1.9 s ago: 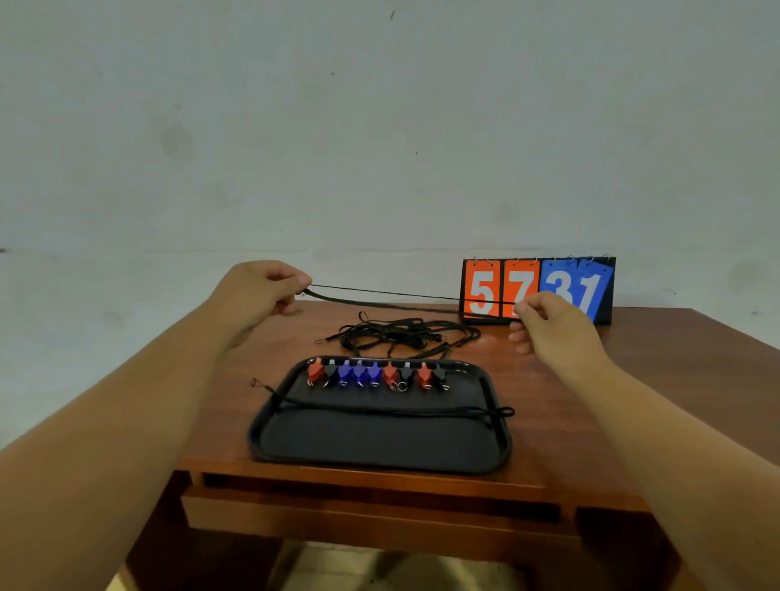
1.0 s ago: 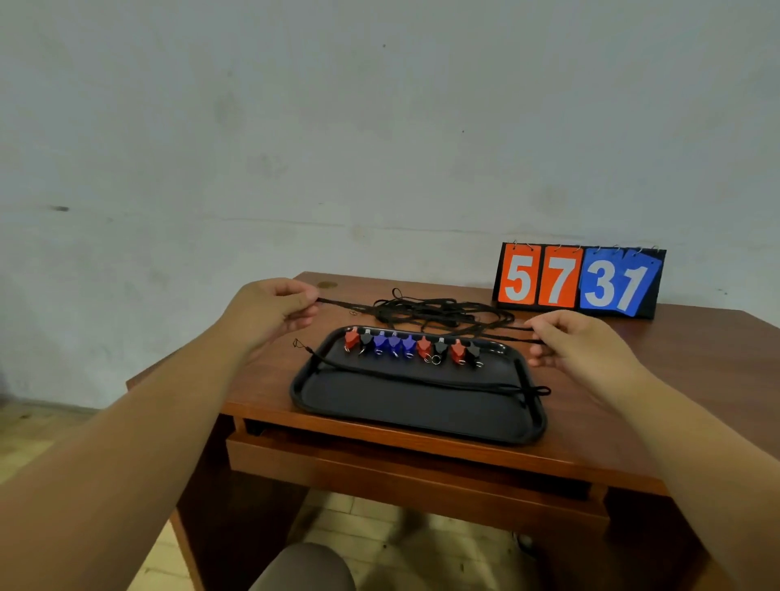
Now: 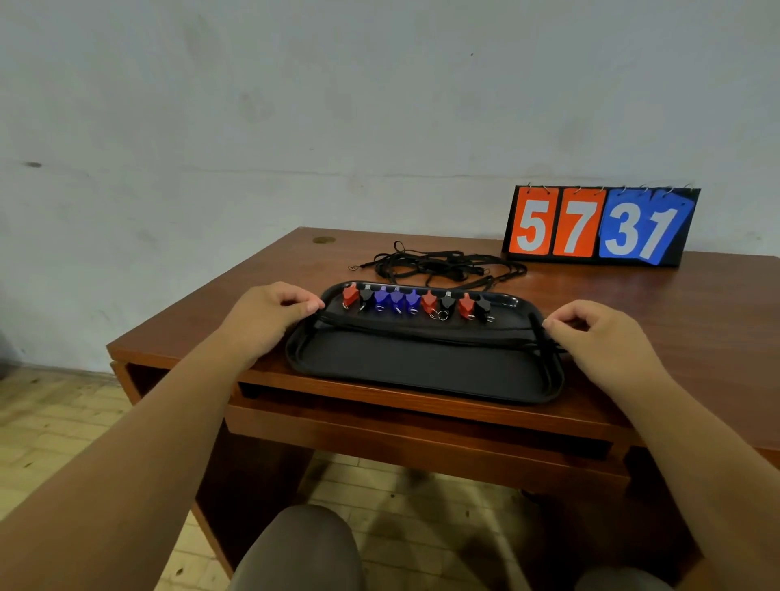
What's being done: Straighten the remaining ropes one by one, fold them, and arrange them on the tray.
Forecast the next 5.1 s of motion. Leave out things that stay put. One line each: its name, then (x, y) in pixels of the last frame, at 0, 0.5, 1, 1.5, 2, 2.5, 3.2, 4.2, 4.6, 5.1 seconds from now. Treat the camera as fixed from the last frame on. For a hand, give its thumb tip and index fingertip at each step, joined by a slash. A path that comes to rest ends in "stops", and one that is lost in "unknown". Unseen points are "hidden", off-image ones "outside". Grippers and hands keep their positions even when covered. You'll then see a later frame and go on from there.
black lanyard rope: hidden hidden hidden hidden hidden hidden (501, 275) (535, 244) (555, 216) (542, 117)
left hand: (313, 299)/(320, 303) (314, 307)/(320, 302) (311, 305)/(316, 302) (315, 305)/(320, 303) (323, 279)/(333, 281) (451, 250)/(455, 257) (488, 280)/(496, 276) (538, 229)/(530, 234) (514, 206)/(520, 195) (439, 105)/(443, 113)
right hand: (547, 320)/(544, 327) (522, 339)/(520, 340) (520, 345)/(522, 346) (527, 338)/(526, 344) (537, 291)/(527, 304) (523, 266)/(515, 273) (533, 277)/(524, 260) (558, 235)/(550, 235) (594, 199)/(587, 203) (618, 112)/(609, 119)

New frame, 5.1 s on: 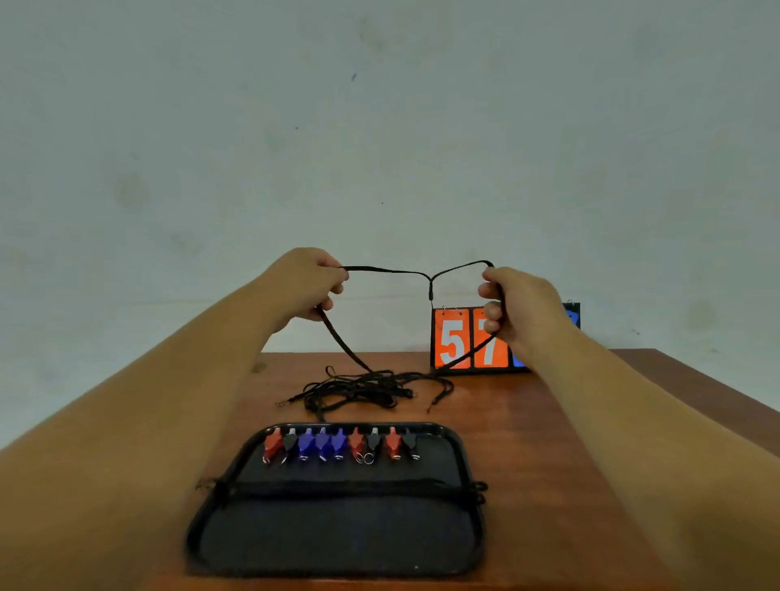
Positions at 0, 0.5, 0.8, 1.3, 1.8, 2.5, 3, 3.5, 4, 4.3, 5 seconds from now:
black lanyard rope: (429, 280) (393, 321) (466, 366) (458, 377) (418, 289) (386, 375) (385, 378) (401, 385) (366, 356) (351, 424) (342, 482)
left hand: (342, 273)/(346, 278) (371, 344)/(367, 320) (387, 317)/(374, 285) (401, 324)/(405, 310) (355, 287)/(368, 277) (363, 227)/(374, 227) (326, 199)/(326, 217) (313, 238)/(315, 250) (267, 337)/(275, 345) (232, 413)/(240, 420) (238, 461)/(241, 464)
right hand: (486, 277)/(482, 280) (426, 265)/(423, 278) (423, 252)/(417, 268) (422, 256)/(412, 270) (442, 282)/(444, 305) (366, 263)/(357, 270) (357, 238)/(324, 261) (334, 258)/(317, 281) (376, 351)/(361, 372) (422, 417)/(413, 428) (425, 471)/(423, 472)

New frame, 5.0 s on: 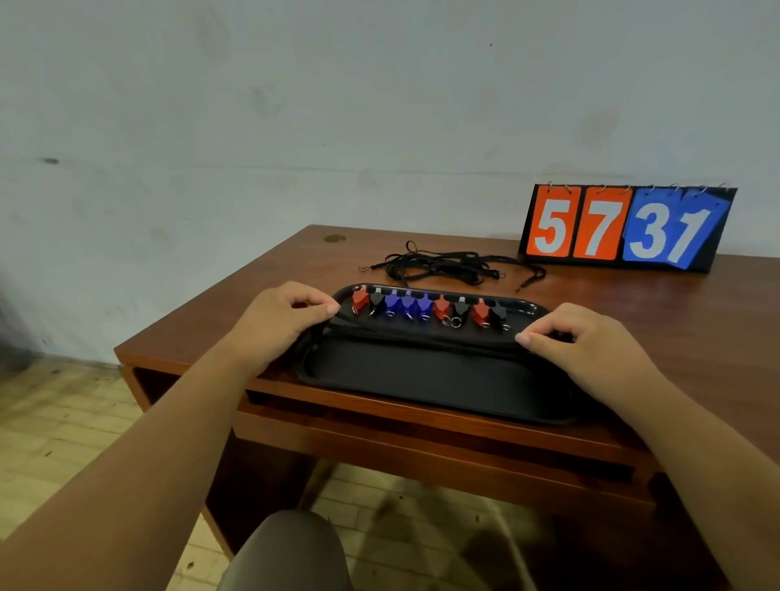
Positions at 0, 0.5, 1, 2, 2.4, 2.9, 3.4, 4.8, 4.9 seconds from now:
black lanyard rope: (429, 338) (438, 339) (430, 341) (449, 353) stops
black lanyard rope: hidden hidden hidden hidden (498, 257) (498, 257) (551, 271) (502, 69) (485, 68)
left hand: (333, 303)/(336, 306) (340, 310)/(349, 311) (338, 318)/(350, 317) (340, 313)/(352, 315) (408, 266)/(419, 276) (518, 264)/(518, 269) (538, 282)/(527, 279) (378, 36)/(397, 49) (357, 39)/(374, 50)
right hand: (522, 336)/(519, 337) (549, 315)/(532, 330) (521, 353)/(513, 343) (532, 350)/(523, 341) (559, 289)/(549, 295) (566, 281)/(560, 289) (576, 275)/(568, 281) (547, 95)/(530, 127) (551, 96)/(533, 128)

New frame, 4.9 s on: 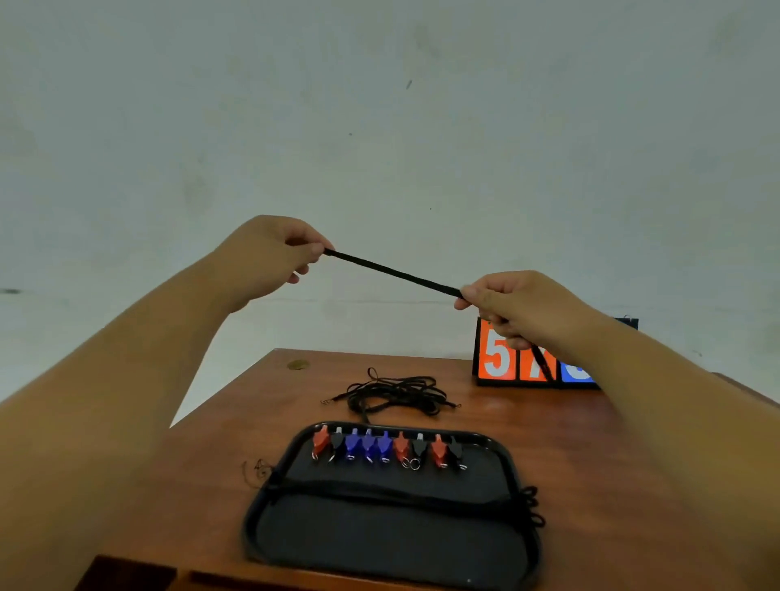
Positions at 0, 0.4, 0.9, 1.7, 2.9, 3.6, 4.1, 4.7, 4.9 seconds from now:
black lanyard rope: (414, 279) (396, 323) (392, 417) (391, 495) (393, 500) (392, 496) (400, 498) stops
left hand: (317, 243)/(331, 249) (279, 297)/(288, 301) (276, 393)/(283, 394) (278, 469)/(282, 471) (287, 484)/(296, 456) (273, 464)/(295, 462) (258, 452)/(274, 446) (329, 423)/(345, 421) (343, 407)/(357, 409)
right hand: (469, 287)/(459, 308) (491, 325)/(491, 344) (505, 413)/(505, 423) (497, 494)/(502, 498) (499, 495)/(493, 483) (505, 501)/(488, 489) (515, 472)/(498, 473) (491, 406)/(475, 409) (480, 399)/(468, 405)

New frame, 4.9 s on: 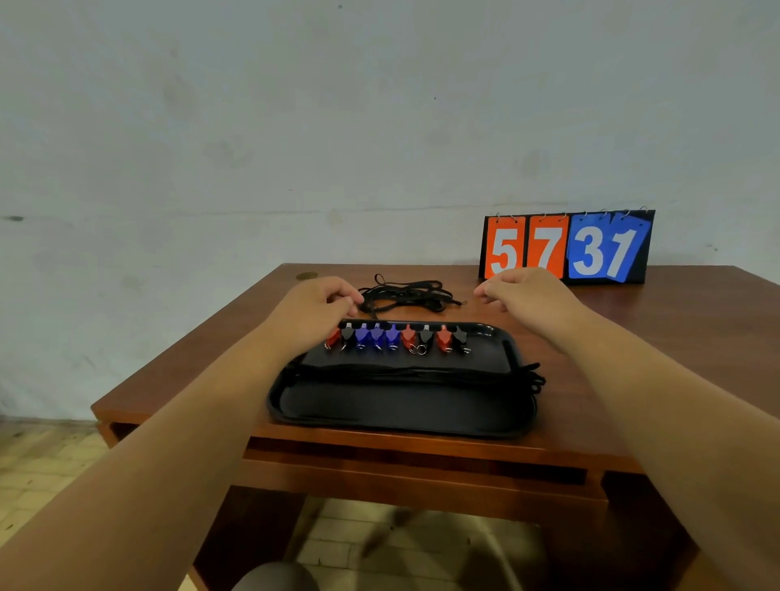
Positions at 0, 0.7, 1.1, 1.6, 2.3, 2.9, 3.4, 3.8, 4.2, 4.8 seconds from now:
black lanyard rope: hidden (410, 293) (404, 294) (391, 271) (391, 231) (443, 207) (492, 194) (524, 197) (553, 194) (566, 193)
left hand: (349, 298)/(363, 300) (381, 305)/(383, 310) (365, 305)/(371, 304) (388, 247)/(390, 240) (363, 239)/(371, 237) (446, 267)/(448, 264) (487, 249)/(491, 240) (474, 241)/(481, 214) (514, 209)/(520, 219) (528, 243)/(527, 243)
right hand: (483, 284)/(471, 290) (460, 307)/(441, 311) (451, 308)/(440, 319) (421, 287)/(424, 257) (409, 234)/(404, 235) (455, 184)/(443, 178) (528, 165)/(517, 163) (541, 162)/(525, 164) (539, 140)/(531, 146) (568, 180)/(557, 195)

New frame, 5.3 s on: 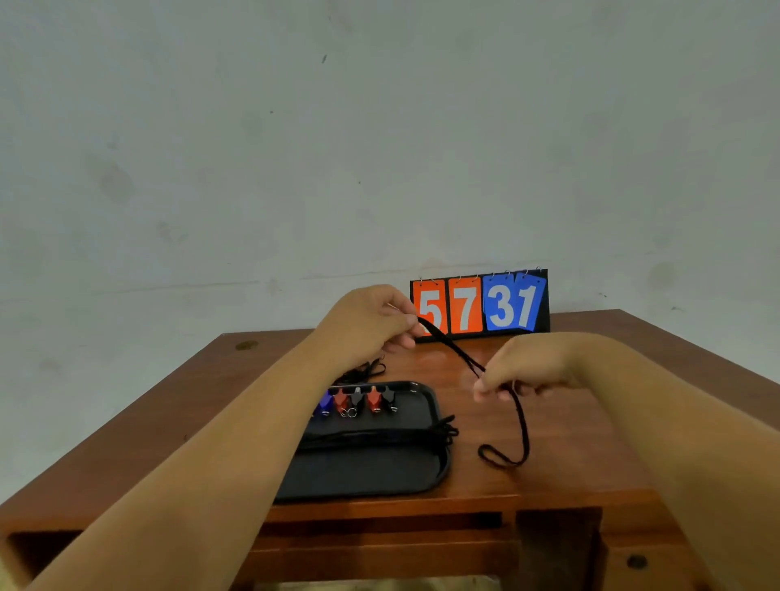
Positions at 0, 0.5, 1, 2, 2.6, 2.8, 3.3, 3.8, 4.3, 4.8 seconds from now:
black lanyard rope: (481, 370) (478, 369) (436, 314) (325, 398) (322, 433) (324, 433) (329, 433) (337, 436) stops
left hand: (411, 318)/(417, 315) (418, 270)/(419, 279) (348, 259)/(350, 263) (231, 399)/(235, 402) (228, 422)/(228, 424) (228, 427)/(229, 425) (226, 434)/(233, 428) (224, 415)/(235, 411) (292, 371)/(299, 372) (278, 351)/(291, 352)
right hand: (476, 387)/(483, 403) (433, 301)/(430, 306) (417, 291)/(402, 311) (407, 393)/(402, 399) (404, 423)/(400, 424) (405, 425)/(401, 424) (413, 406)/(409, 405) (431, 391)/(419, 396) (402, 351)/(402, 356) (408, 347)/(401, 353)

